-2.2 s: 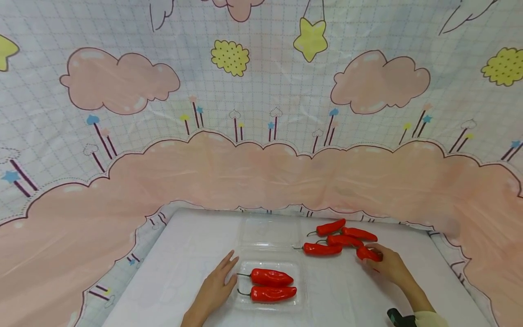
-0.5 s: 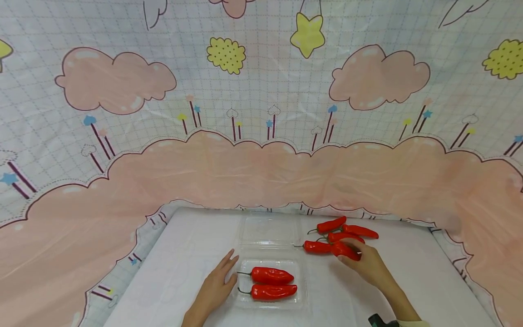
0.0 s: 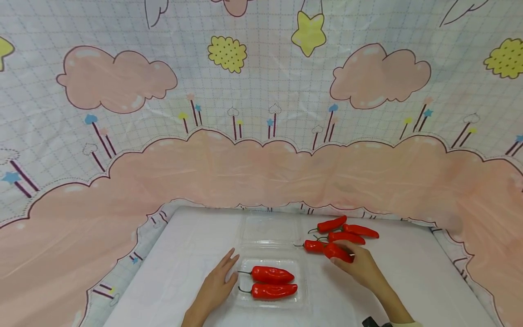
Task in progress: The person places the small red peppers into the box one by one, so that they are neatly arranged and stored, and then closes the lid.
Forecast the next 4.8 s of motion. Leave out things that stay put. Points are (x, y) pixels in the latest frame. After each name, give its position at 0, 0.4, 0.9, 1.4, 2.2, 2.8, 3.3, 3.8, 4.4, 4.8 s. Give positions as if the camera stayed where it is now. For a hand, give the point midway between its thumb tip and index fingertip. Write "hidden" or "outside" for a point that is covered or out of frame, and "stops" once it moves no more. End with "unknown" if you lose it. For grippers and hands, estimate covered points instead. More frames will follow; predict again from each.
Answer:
small red pepper: (338, 253) (330, 255) (319, 255) (308, 250) (292, 249) (281, 250) (274, 252) (272, 255) (270, 260) (271, 259)
right hand: (326, 251) (318, 252) (307, 252) (296, 249) (280, 247) (269, 249) (263, 251) (262, 254) stops

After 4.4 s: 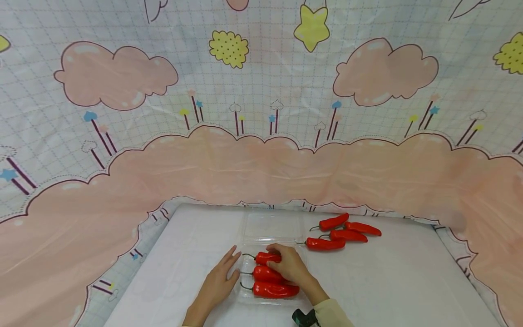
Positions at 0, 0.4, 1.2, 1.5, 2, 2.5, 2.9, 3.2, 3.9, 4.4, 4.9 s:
right hand: (261, 257) (262, 254) (265, 246) (268, 245) (276, 241) (288, 237) (297, 234) (305, 233) (318, 235) (324, 238) (322, 241)

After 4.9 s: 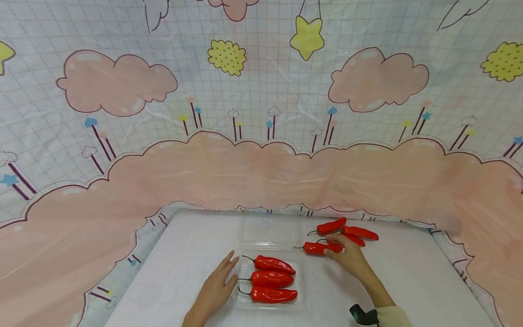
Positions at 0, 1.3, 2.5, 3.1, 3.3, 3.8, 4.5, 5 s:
small red pepper: (323, 249) (321, 247) (311, 241) (319, 246) (321, 247) (323, 246) (318, 244) (309, 247)
right hand: (319, 244) (316, 250) (317, 252) (325, 252) (327, 251) (328, 249) (322, 247) (314, 249)

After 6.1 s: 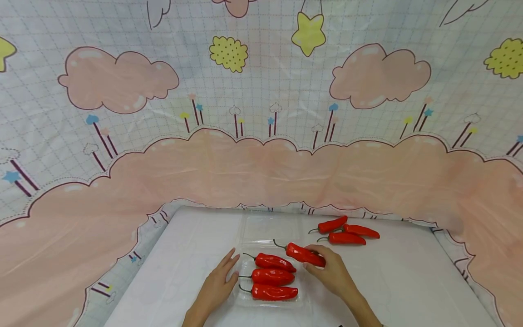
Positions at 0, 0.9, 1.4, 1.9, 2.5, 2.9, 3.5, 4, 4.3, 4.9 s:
small red pepper: (305, 255) (289, 261) (283, 261) (276, 262) (274, 262) (274, 261) (274, 256) stops
right hand: (298, 256) (283, 264) (277, 264) (272, 264) (267, 265) (268, 263) (270, 256) (271, 254) (273, 252) (281, 247)

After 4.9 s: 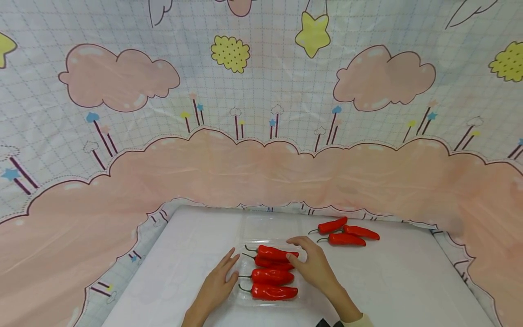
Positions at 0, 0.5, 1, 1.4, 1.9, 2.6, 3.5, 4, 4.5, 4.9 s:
right hand: (281, 248) (296, 244) (311, 242) (320, 239) (332, 236) (345, 233) (346, 235) (343, 239) (340, 242) (338, 243)

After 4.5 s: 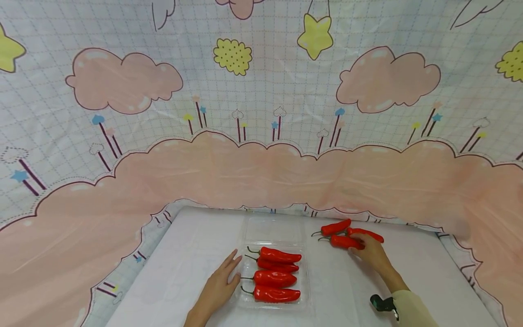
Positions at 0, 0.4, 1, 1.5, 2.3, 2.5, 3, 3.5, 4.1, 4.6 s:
small red pepper: (347, 243) (346, 243) (347, 246) (346, 247) (343, 249) (342, 248) (337, 249) (331, 253) (321, 256) (311, 257)
right hand: (344, 243) (341, 245) (342, 248) (342, 249) (339, 248) (338, 248) (334, 250) (327, 253) (316, 257) (307, 258)

